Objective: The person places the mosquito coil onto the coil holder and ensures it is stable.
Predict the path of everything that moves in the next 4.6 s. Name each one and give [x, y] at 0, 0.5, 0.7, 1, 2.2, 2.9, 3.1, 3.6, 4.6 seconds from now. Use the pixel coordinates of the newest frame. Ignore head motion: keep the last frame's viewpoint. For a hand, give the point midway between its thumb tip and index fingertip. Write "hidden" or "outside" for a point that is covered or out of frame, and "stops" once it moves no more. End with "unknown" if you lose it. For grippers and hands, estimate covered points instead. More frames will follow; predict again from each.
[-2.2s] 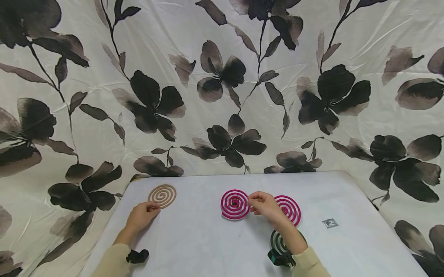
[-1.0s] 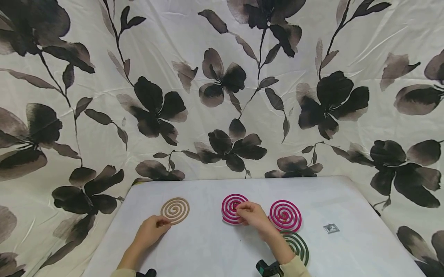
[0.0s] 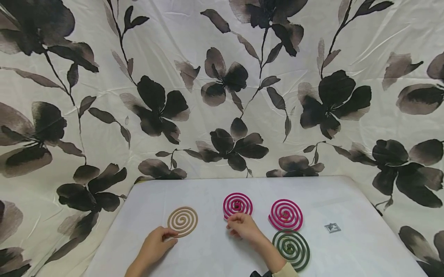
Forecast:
beige mosquito coil: [182, 221] [183, 222] [183, 222] [183, 222] [183, 222] [186, 214] [189, 214] [201, 210] [234, 206]
left hand: [172, 236] [163, 230] [160, 228] [161, 225] [163, 222] [168, 209] [171, 208] [183, 205] [216, 199]
right hand: [222, 221] [208, 222] [202, 221] [198, 216] [191, 216] [190, 207] [193, 207] [205, 204] [238, 200]

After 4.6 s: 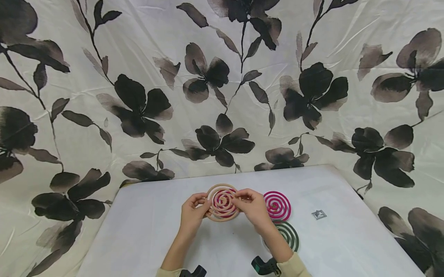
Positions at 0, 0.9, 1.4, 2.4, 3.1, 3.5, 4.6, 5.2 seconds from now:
beige mosquito coil: [223, 202] [248, 202] [257, 201] [272, 202] [283, 203] [289, 203] [303, 203] [310, 205]
left hand: [204, 197] [232, 193] [241, 191] [259, 192] [268, 194] [274, 195] [290, 196] [298, 199]
right hand: [227, 196] [251, 197] [259, 195] [274, 196] [283, 199] [289, 200] [301, 197] [304, 196]

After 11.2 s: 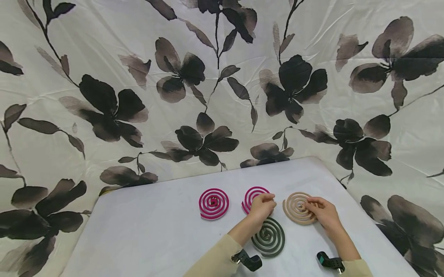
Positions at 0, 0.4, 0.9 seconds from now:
left hand: [269, 199] [260, 203] [239, 210]
right hand: [298, 200] [301, 202] [307, 205]

